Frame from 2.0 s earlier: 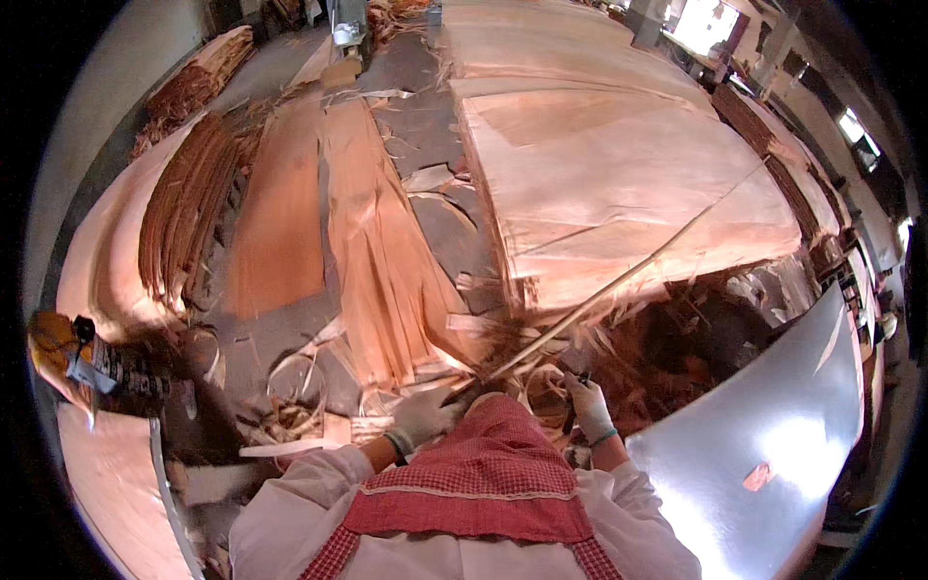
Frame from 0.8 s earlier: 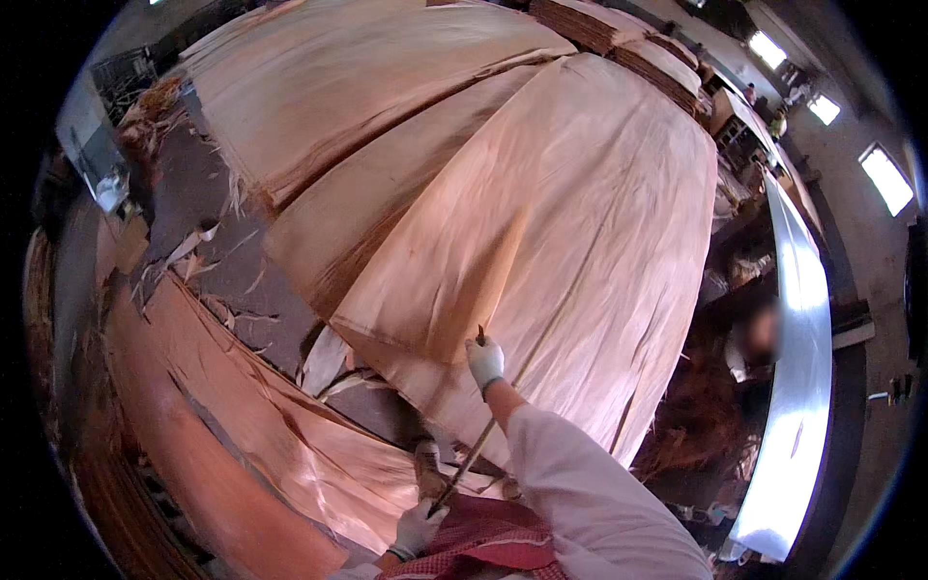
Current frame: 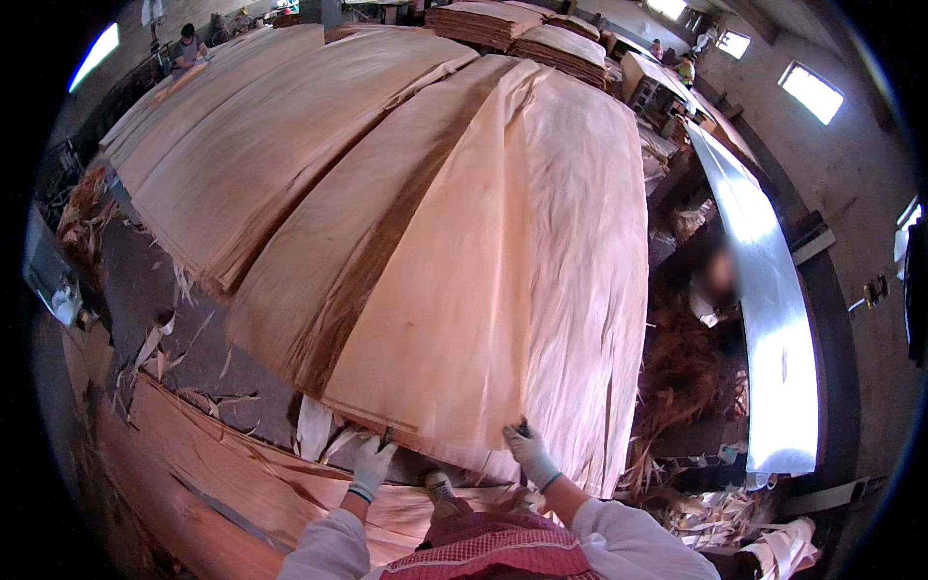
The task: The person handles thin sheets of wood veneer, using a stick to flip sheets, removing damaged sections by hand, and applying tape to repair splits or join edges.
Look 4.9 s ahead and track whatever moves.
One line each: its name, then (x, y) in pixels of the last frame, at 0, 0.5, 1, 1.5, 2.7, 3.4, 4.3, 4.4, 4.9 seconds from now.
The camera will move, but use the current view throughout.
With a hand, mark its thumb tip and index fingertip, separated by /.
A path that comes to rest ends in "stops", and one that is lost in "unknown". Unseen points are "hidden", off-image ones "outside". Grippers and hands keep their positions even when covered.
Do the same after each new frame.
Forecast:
long thin bamboo stick: (434, 429) (393, 471) (374, 378) hidden hidden hidden hidden hidden hidden
large pale veneer sheet: (522, 261) (517, 272) (529, 271) (551, 269) (765, 367) (796, 360) (807, 368) (811, 367) (804, 362)
small dark knife: (522, 428) (508, 407) (519, 446) (526, 418) (818, 458) hidden (828, 440) (824, 446) (805, 433)
left hand: (395, 444)/(388, 444) (378, 546)/(369, 546) (350, 453)/(342, 452) (427, 474)/(419, 476) (678, 479)/(684, 468) (772, 425)/(771, 420) (765, 465)/(762, 460) (764, 472)/(762, 469) (760, 462)/(759, 461)
right hand: (506, 427)/(507, 419) (484, 405)/(482, 409) (499, 447)/(498, 447) (510, 419)/(522, 411) (814, 453)/(809, 457) (834, 436)/(831, 439) (827, 440)/(827, 442) (823, 445)/(825, 446) (806, 435)/(806, 435)

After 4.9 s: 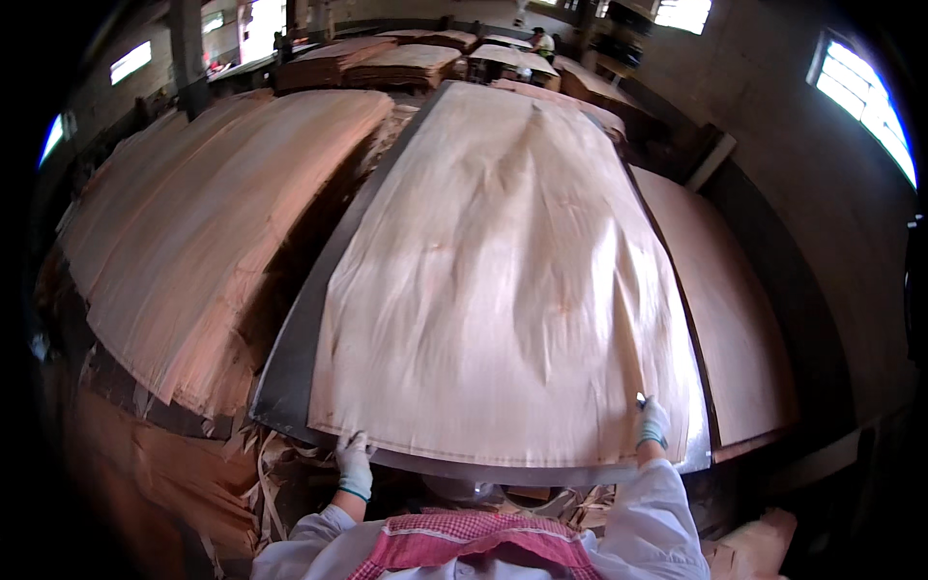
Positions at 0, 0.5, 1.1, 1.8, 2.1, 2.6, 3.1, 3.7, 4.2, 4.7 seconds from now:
long thin bamboo stick: hidden hidden (701, 323) (652, 283) (564, 261) (488, 264) (499, 259) (501, 236) (513, 227) (483, 261)
large pale veneer sheet: (493, 254) (576, 276) (586, 282) (610, 302) (610, 302) (579, 302) (586, 306) (574, 287) (579, 288) (560, 304)
small dark knife: (641, 402) (647, 476) (646, 464) (644, 448) (598, 458) (625, 477) (640, 468) (642, 467) (654, 459) (653, 456)
left hand: (363, 433)/(359, 430) (395, 441)/(378, 425) (433, 438)/(412, 411) (533, 427)/(516, 400) (565, 394)/(561, 400) (427, 459)/(424, 461) (417, 428)/(426, 440) (418, 435)/(416, 436) (421, 427)/(421, 432) (412, 435)/(416, 439)
right hand: (643, 405)/(647, 405) (642, 481)/(658, 475) (719, 490)/(726, 490) (641, 451)/(638, 441) (600, 456)/(592, 456) (645, 454)/(638, 458) (659, 449)/(654, 453) (653, 452)/(654, 452) (656, 450)/(667, 454) (654, 450)/(656, 453)

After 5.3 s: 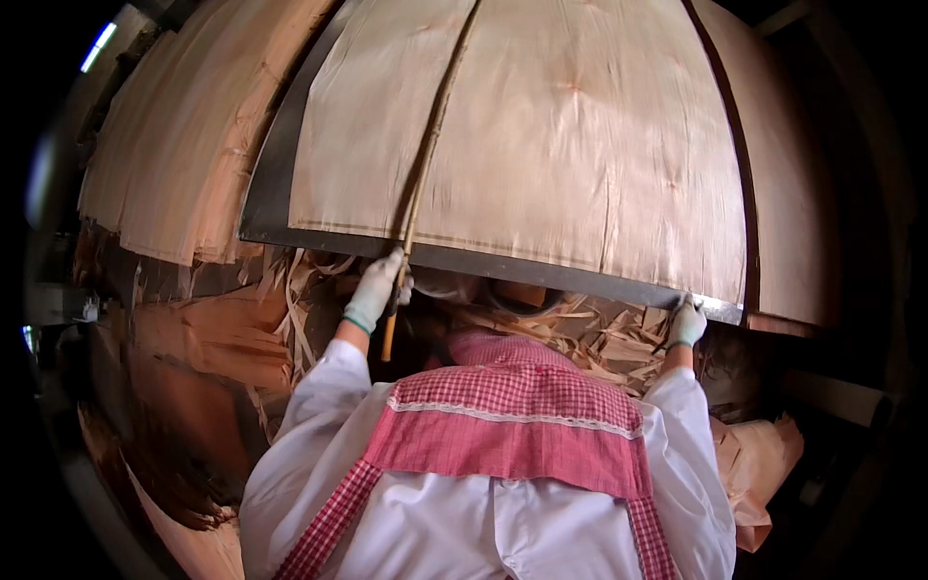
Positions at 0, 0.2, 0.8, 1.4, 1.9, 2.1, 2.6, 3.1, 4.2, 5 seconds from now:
long thin bamboo stick: (447, 84) (416, 96) (432, 58) stops
small dark knife: (686, 302) (655, 332) (532, 317) (511, 311) hidden hidden hidden (654, 360) (566, 308) (477, 319)
white tape strip: hidden hidden hidden (492, 299) (601, 321) (596, 324) (586, 333) (577, 341) hidden hidden
left hand: (399, 254)/(408, 277) (373, 247)/(366, 246) (471, 280)/(470, 284) (522, 344)/(525, 344) (534, 321)/(532, 317) (570, 338)/(565, 332) (537, 308)/(538, 304) (511, 308)/(514, 310) (521, 294)/(522, 298) (371, 371)/(367, 368)
right hand: (691, 294)/(683, 304) (655, 321)/(652, 326) (530, 321)/(531, 320) (500, 319)/(501, 322) (665, 330)/(666, 317) (603, 330)/(604, 313) (578, 299)/(578, 304) (654, 362)/(655, 358) (558, 297)/(557, 296) (474, 326)/(472, 311)

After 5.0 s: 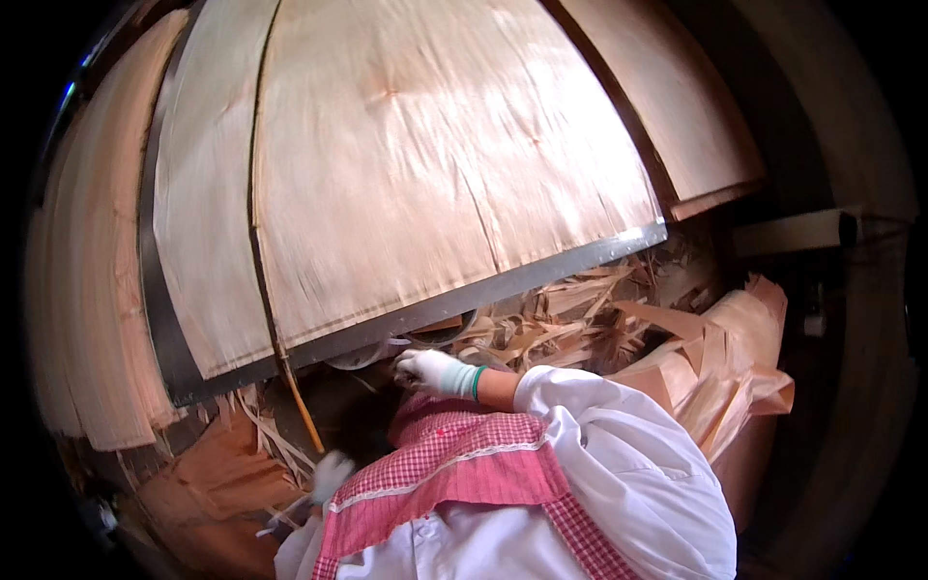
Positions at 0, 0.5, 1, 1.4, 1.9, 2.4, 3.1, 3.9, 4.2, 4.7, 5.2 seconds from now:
small dark knife: (406, 377) (584, 287) (647, 197) (643, 205) (669, 223) hidden hidden outside outside outside outside
white tape strip: hidden (516, 302) (593, 225) (589, 232) (568, 235) (597, 215) (597, 215) (597, 215) (597, 215) (597, 215) hidden
long narrow orange veneer strip: hidden hidden hidden hidden hidden hidden (657, 483) outside outside outside outside
left hand: (347, 464)/(343, 463) (495, 299)/(486, 288) (579, 229)/(567, 220) (622, 248)/(604, 225) (643, 228)/(632, 210) (573, 239)/(564, 218) (567, 375)/(575, 367) (533, 471)/(535, 466) (508, 520)/(512, 516) outside outside
right hand: (406, 385)/(397, 371) (583, 296)/(575, 288) (646, 207)/(646, 203) (643, 214)/(642, 210) (668, 220)/(668, 219) (636, 338)/(626, 336) (586, 475)/(585, 469) outside outside outside outside

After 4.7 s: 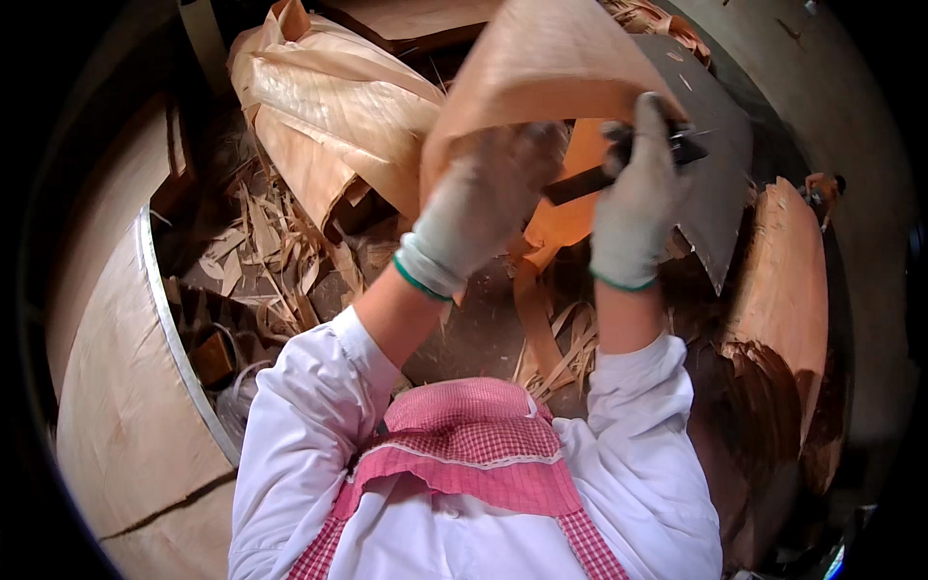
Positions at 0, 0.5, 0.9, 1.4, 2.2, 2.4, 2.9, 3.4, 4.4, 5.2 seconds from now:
small dark knife: (597, 178) (508, 379) (560, 398) hidden hidden hidden hidden hidden hidden (269, 547)
long narrow orange veneer strip: (551, 65) (425, 299) (344, 550) outside hidden hidden outside (607, 507) outside hidden
left hand: (545, 172)/(545, 149) (392, 424)/(372, 375) unknown
right hand: (645, 101)/(639, 105) (490, 387)/(482, 375) (541, 358)/(529, 371) (452, 430)/(453, 434) (320, 431)/(321, 424) outside/(228, 559) unknown

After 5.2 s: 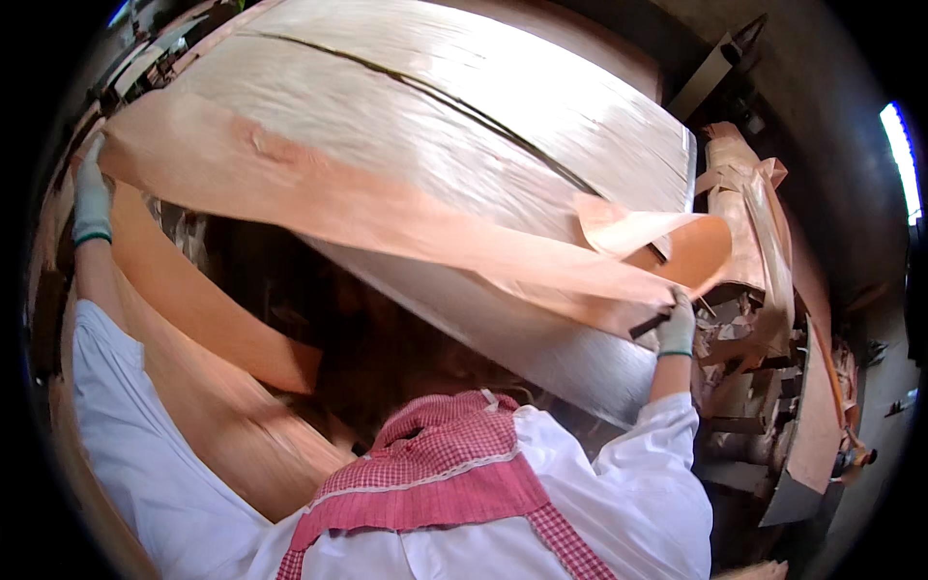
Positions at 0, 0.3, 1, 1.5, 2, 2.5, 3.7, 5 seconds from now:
small dark knife: (651, 325) (643, 310) (388, 144) (268, 91) (282, 38) (255, 53) (278, 122) hidden
long narrow orange veneer strip: (362, 203) (347, 105) (370, 116) (248, 109) (224, 75) (202, 34) (228, 109) (291, 147)
left hand: (100, 133)/(109, 133) (161, 63)/(164, 68) (193, 146)/(197, 143) (196, 188)/(205, 184) (156, 162)/(162, 161) (165, 44)/(165, 42) (167, 116)/(166, 117) (214, 136)/(214, 141)
right hand: (675, 288)/(672, 288) (685, 281)/(679, 276) (467, 217)/(475, 219) (269, 90)/(272, 80) (283, 40)/(283, 31) (257, 53)/(260, 47) (276, 122)/(282, 121) (437, 257)/(442, 277)

